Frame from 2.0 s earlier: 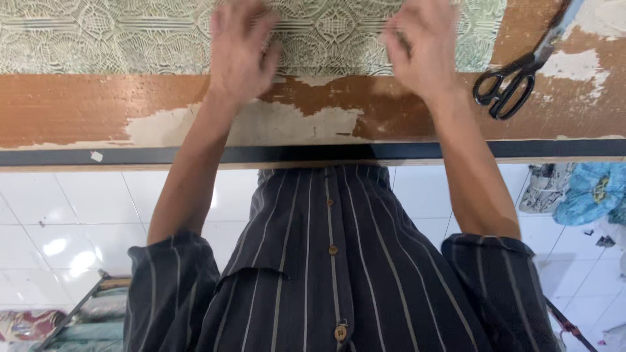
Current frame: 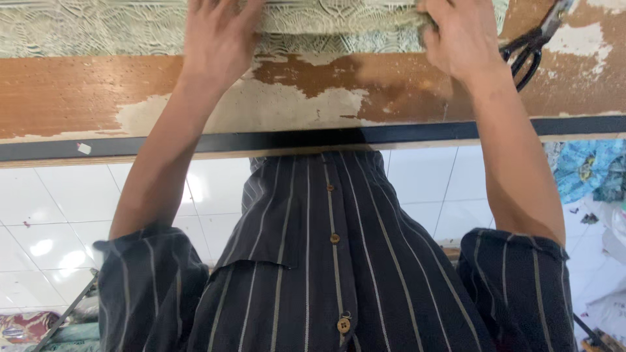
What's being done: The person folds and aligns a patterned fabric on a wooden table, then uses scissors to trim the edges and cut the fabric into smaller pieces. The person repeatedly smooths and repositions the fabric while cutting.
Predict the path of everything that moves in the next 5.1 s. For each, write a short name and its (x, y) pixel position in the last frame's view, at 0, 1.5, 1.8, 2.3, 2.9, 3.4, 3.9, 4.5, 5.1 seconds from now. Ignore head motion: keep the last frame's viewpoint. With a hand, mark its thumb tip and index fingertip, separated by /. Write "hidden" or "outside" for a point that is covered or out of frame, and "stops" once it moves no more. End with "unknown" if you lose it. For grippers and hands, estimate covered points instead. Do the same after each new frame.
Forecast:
black-handled tailor scissors: (537, 39) (537, 39) (537, 39) (537, 39) (537, 39) (537, 39) outside (469, 102) (443, 80)
large green patterned fabric: (274, 25) outside outside outside outside outside (366, 2) (344, 21) (350, 6)
right hand: (429, 31)/(423, 17) outside outside outside outside (583, 15)/outside (604, 92)/outside (459, 143)/(447, 140) (426, 115)/(428, 122)

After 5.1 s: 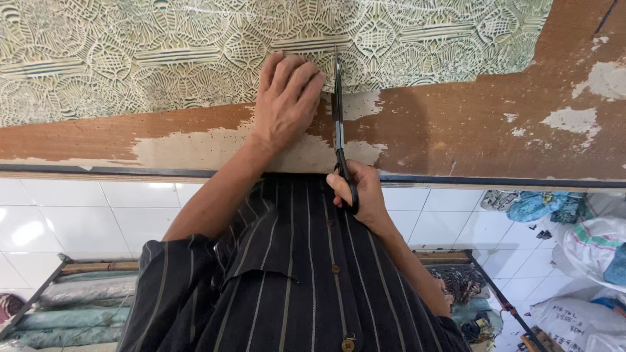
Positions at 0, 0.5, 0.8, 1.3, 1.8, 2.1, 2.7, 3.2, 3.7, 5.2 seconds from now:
black-handled tailor scissors: (339, 147) (335, 114) (337, 89) (325, 29) outside outside outside outside outside hidden
large green patterned fabric: (235, 51) (210, 3) outside outside outside outside outside outside outside outside
left hand: (316, 87)/(323, 73) (313, 86)/(319, 67) (313, 88)/(319, 65) (309, 84)/(313, 60) (309, 78)/(314, 54) (309, 77)/(316, 52) (350, 93)/(337, 32) (349, 87)/(338, 31) (345, 75)/(334, 22) (332, 58)/(320, 9)
right hand: (328, 175)/(333, 181) (323, 146)/(328, 153) (323, 124)/(329, 132) (316, 71)/(318, 85) (311, 2)/(318, 26) outside outside outside outside unknown

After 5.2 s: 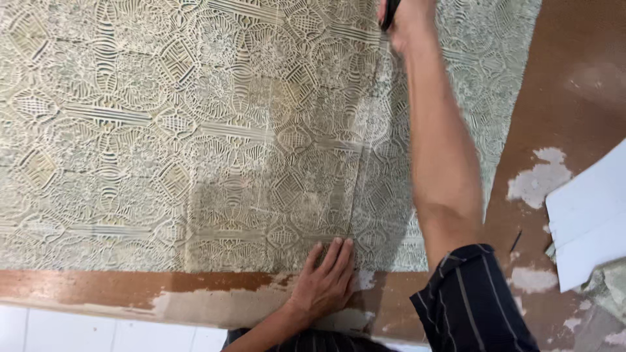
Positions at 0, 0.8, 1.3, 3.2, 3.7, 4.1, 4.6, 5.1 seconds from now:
black-handled tailor scissors: hidden (597, 233) (559, 246) (559, 246) (559, 246) (559, 246) (559, 246) hidden
large green patterned fabric: (235, 135) (324, 234) (324, 234) (324, 234) (264, 229) (221, 225) (173, 220) (201, 283)
smaller green patterned fabric piece: hidden (470, 209) (460, 244) (449, 299) (473, 274) (471, 258) (465, 254) (459, 262)
left hand: (354, 278)/(350, 248) (476, 260)/(479, 222) (470, 244)/(468, 211) (339, 271)/(340, 255) unknown

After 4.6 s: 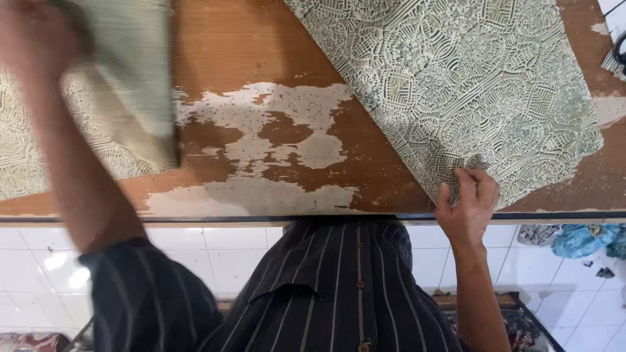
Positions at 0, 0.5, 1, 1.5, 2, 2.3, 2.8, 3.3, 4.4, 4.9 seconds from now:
large green patterned fabric: (93, 108) (165, 173) (165, 173) (165, 173) (165, 173) (165, 173) (165, 173) (165, 173) hidden hidden
smaller green patterned fabric piece: (460, 88) (449, 99) (362, 131) (369, 158) (362, 179) (359, 184) (347, 182) (356, 186) (347, 170) (348, 188)
left hand: (74, 15)/(73, 9) outside (240, 142)/(191, 120) (378, 143)/(366, 110) unknown
right hand: (448, 183)/(461, 169) (446, 159)/(483, 134) (442, 159)/(467, 120) unknown

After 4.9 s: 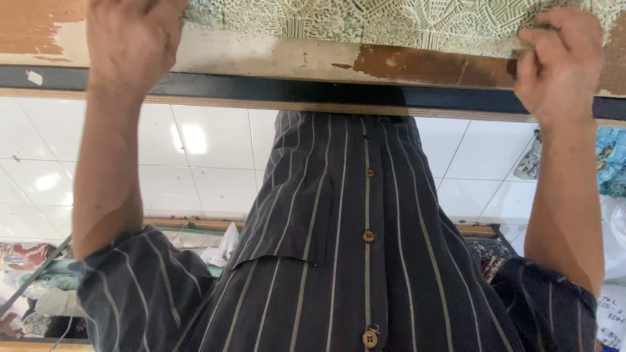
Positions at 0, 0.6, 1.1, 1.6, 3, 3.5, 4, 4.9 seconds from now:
smaller green patterned fabric piece: (357, 22) (350, 25) (348, 27) (356, 33) (353, 28) (352, 29) (350, 30) (344, 29)
left hand: (155, 19)/(167, 13) (125, 8)/(128, 18) (122, 18)/(134, 17) (133, 38)/(150, 23) unknown
right hand: (542, 61)/(533, 49) (552, 56)/(542, 44) (556, 64)/(587, 23) (551, 79)/(572, 36) (579, 43)/(583, 31) (578, 37)/(577, 29) (574, 51)/(575, 33) unknown

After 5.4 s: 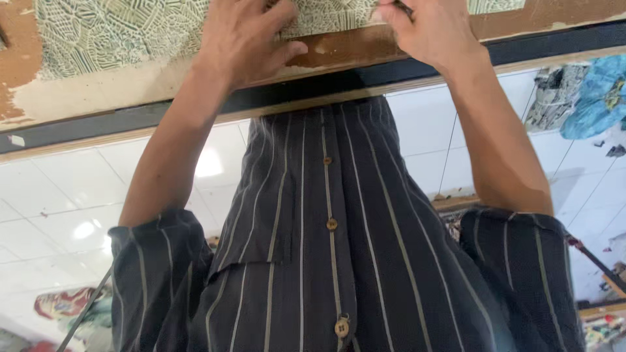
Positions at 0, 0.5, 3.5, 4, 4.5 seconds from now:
black-handled tailor scissors: hidden hidden (400, 127) (400, 117) (408, 104)
smaller green patterned fabric piece: (298, 20) (289, 16) (252, 31) (268, 23) (287, 13)
left hand: (296, 47)/(286, 12) (259, 25)/(266, 23) unknown
right hand: (386, 15)/(388, 14) (366, 18)/(378, 18) (396, 173)/(387, 164) (382, 154)/(385, 154) (391, 140)/(392, 144)

